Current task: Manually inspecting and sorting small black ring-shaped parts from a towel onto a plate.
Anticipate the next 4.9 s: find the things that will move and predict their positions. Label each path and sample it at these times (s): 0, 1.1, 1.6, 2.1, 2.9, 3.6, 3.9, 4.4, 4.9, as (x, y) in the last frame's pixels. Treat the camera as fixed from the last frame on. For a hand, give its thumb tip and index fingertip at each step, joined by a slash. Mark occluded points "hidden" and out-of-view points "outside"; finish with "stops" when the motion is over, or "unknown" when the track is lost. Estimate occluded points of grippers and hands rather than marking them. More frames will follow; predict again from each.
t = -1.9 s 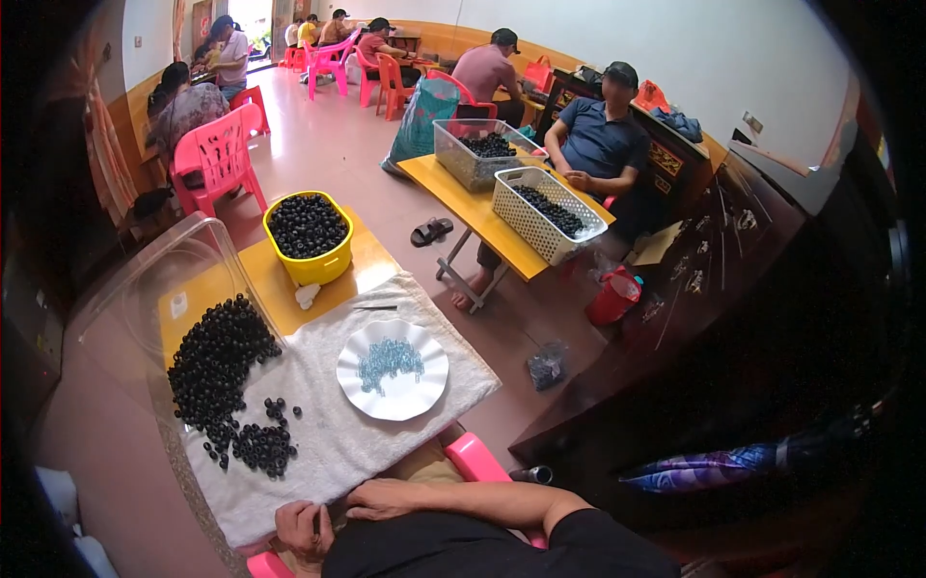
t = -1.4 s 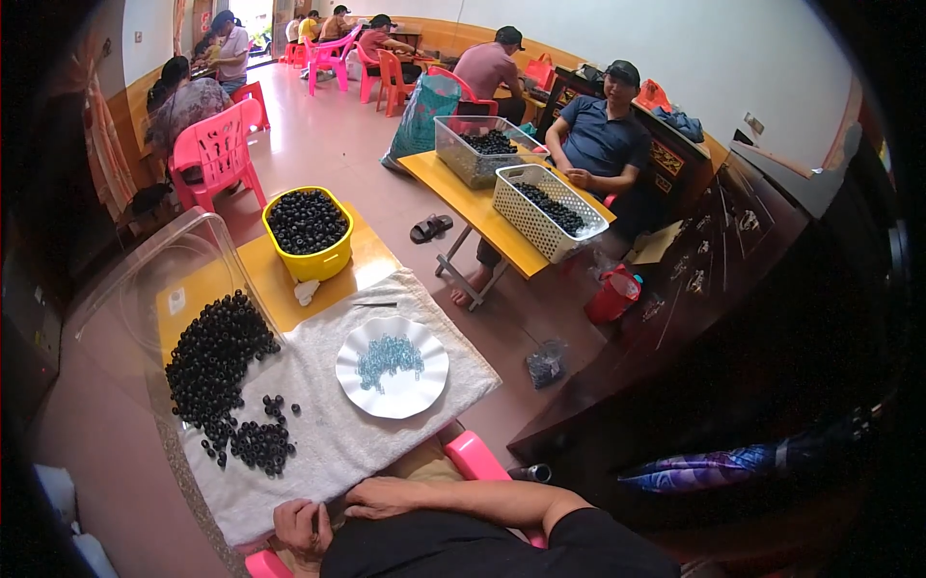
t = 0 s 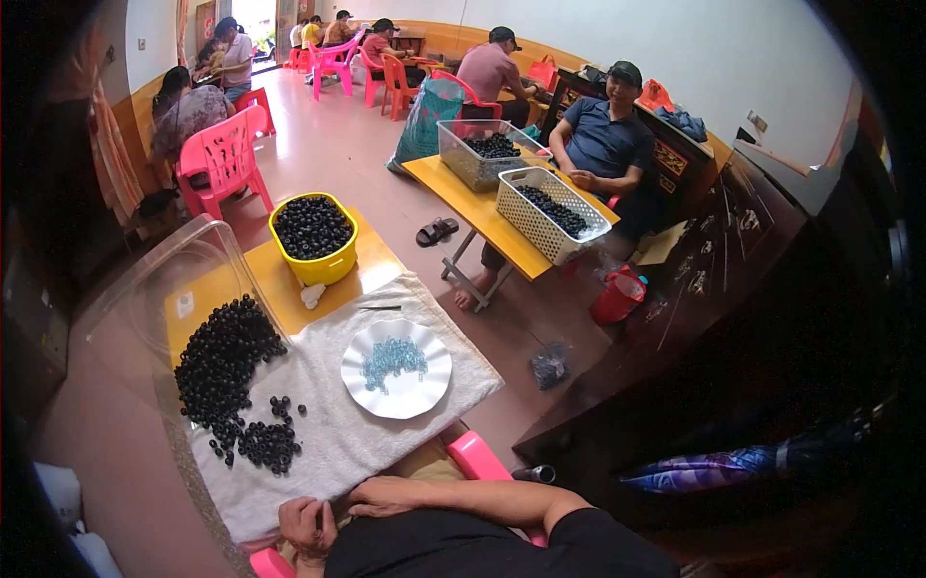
left hand: (324, 505)/(318, 505) (326, 505)/(319, 503) (327, 505)/(319, 502) (326, 504)/(318, 502) (325, 506)/(317, 504) (326, 509)/(316, 508) (336, 511)/(325, 512) (395, 535)/(373, 538) (391, 533)/(363, 536)
right hand: (353, 513)/(350, 509) (351, 513)/(355, 510) (352, 510)/(356, 506) (353, 507)/(363, 502) (354, 507)/(355, 501) (370, 500)/(368, 493) (380, 498)/(377, 493) (405, 496)/(403, 489) (451, 500)/(448, 494)

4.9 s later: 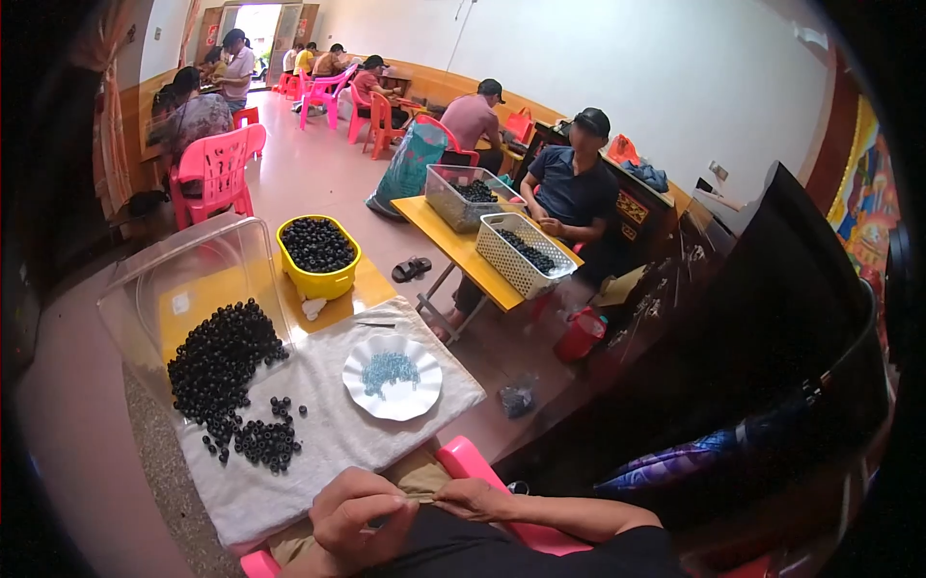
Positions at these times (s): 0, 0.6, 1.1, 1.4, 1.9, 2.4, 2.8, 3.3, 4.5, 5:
handful of small translucent blue parts: (376, 522) (389, 524) (393, 538) (398, 538) (399, 540) (402, 538) (405, 530) stops
left hand: (417, 498)/(396, 498) (428, 501)/(403, 512) (428, 508)/(401, 526) (433, 510)/(405, 526) (436, 512)/(410, 528) (435, 508)/(412, 523) (437, 507)/(415, 519) (439, 507)/(417, 519) stops
right hand: (438, 504)/(435, 499) (477, 498)/(471, 486) (472, 489)/(468, 474) stops

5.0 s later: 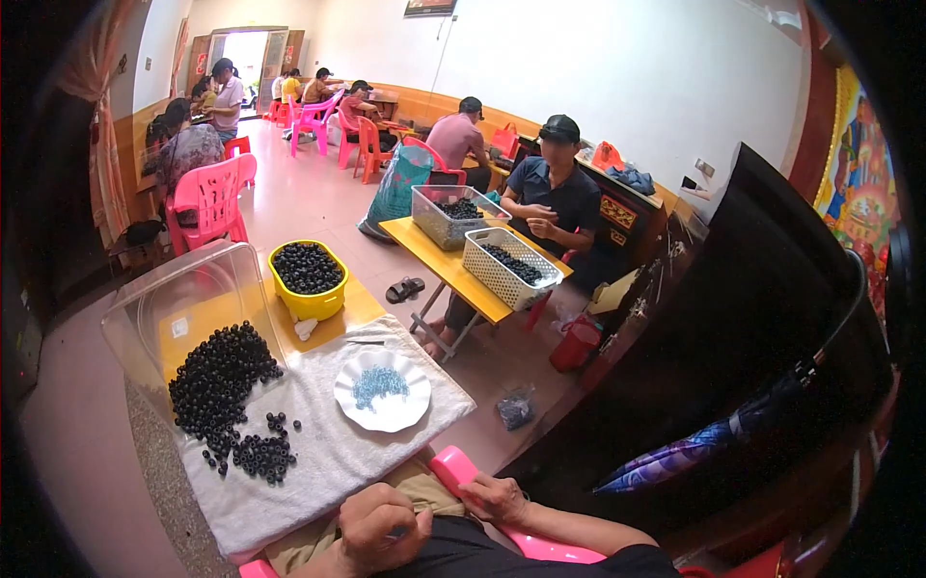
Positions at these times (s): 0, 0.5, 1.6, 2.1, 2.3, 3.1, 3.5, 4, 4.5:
left hand: (429, 510)/(407, 521) (432, 509)/(410, 517) (426, 502)/(408, 508) (417, 491)/(402, 493) (414, 487)/(400, 489) (404, 483)/(394, 484) stops

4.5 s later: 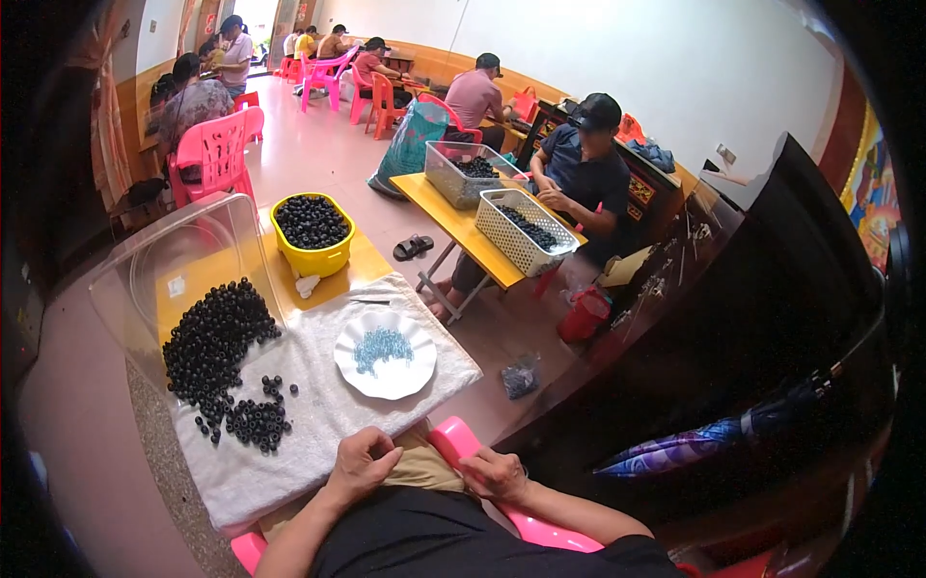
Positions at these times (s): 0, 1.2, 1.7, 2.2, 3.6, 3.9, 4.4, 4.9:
left hand: (398, 450)/(387, 451) (394, 449)/(384, 450) (394, 449)/(384, 449) (384, 446)/(378, 443) (367, 446)/(375, 438) stops

